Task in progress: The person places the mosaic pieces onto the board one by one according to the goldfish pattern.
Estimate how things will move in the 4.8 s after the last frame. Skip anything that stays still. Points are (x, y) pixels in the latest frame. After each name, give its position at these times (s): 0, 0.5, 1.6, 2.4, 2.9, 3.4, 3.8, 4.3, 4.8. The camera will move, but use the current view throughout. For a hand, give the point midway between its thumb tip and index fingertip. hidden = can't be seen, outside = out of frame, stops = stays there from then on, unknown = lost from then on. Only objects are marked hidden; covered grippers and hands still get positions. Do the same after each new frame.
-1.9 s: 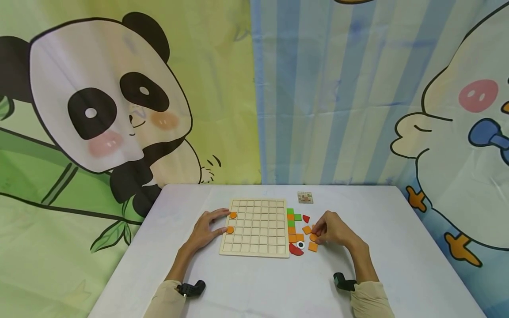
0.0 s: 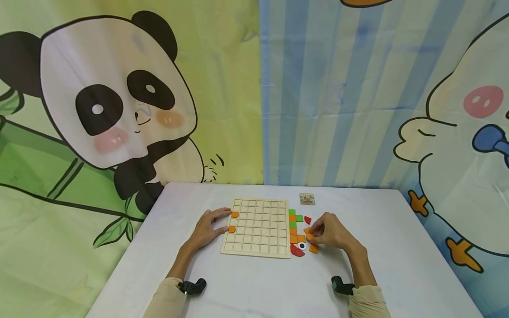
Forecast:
orange round mosaic piece: (310, 237) (306, 237) (296, 235) (287, 236) (282, 236) (275, 237) (269, 238) (264, 237) (255, 239)
right hand: (308, 239) (305, 239) (294, 238) (285, 239) (280, 240) (273, 239) (268, 240) (261, 240) (253, 242)

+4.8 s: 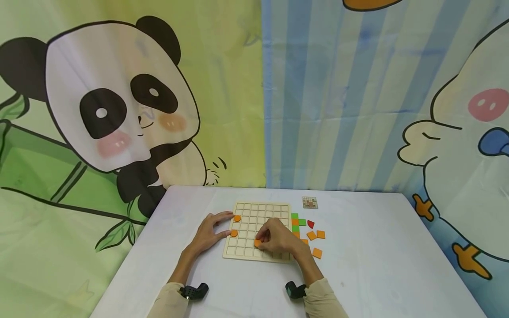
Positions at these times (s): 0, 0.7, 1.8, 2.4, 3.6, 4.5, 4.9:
orange round mosaic piece: (258, 243) (250, 242) (241, 243) stops
right hand: (255, 246) (246, 244) (238, 244) (237, 245) (237, 244) (254, 236) (263, 232)

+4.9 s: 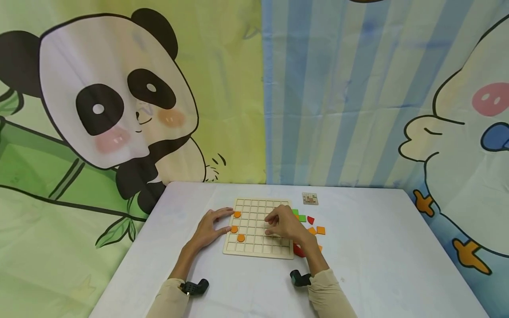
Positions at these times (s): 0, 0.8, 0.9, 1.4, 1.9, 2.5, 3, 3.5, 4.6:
red quarter-circle mosaic piece: (311, 220) (311, 220) (311, 220) (311, 220) (311, 220) (311, 220) (311, 220) (310, 221) (298, 223)
right hand: (263, 229) (281, 224) (283, 223) (296, 221) (307, 219) (311, 221) (311, 222) (311, 223) (299, 225)

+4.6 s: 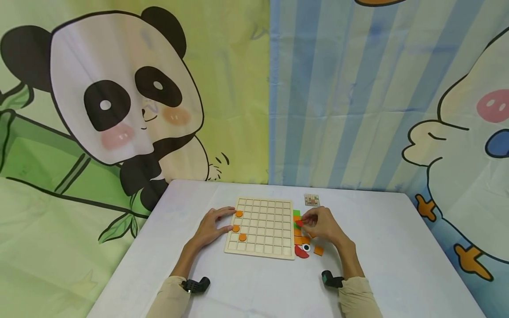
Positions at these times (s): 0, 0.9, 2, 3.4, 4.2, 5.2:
red quarter-circle mosaic piece: (300, 223) (279, 229) (256, 236) stops
right hand: (301, 226) (279, 231) (255, 240) (250, 240) (260, 237) (296, 239)

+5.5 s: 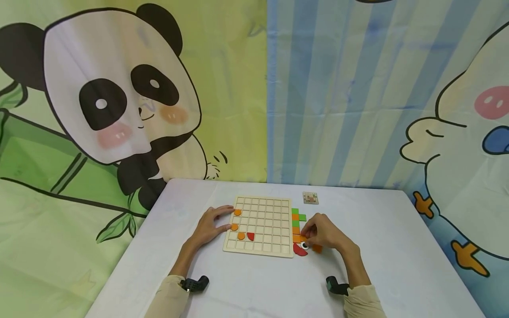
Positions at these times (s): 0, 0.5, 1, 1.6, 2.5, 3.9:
black and white eye piece: (305, 245) (305, 246) (305, 245) (306, 242) (301, 236) (288, 235)
right hand: (302, 241) (303, 247) (303, 249) (304, 245) (299, 240) (286, 239)

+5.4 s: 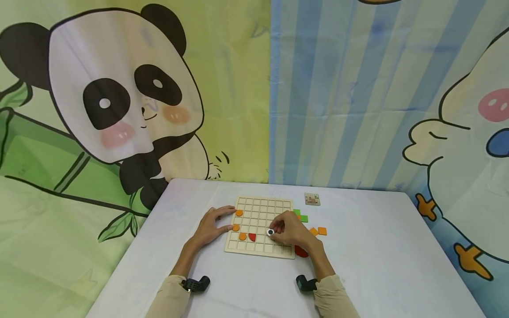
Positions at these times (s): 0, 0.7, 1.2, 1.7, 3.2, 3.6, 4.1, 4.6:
black and white eye piece: (270, 232) (258, 228) (255, 228) stops
right hand: (268, 236) (255, 231) (251, 230) (251, 230) (257, 228) (273, 226) (288, 226) (301, 227)

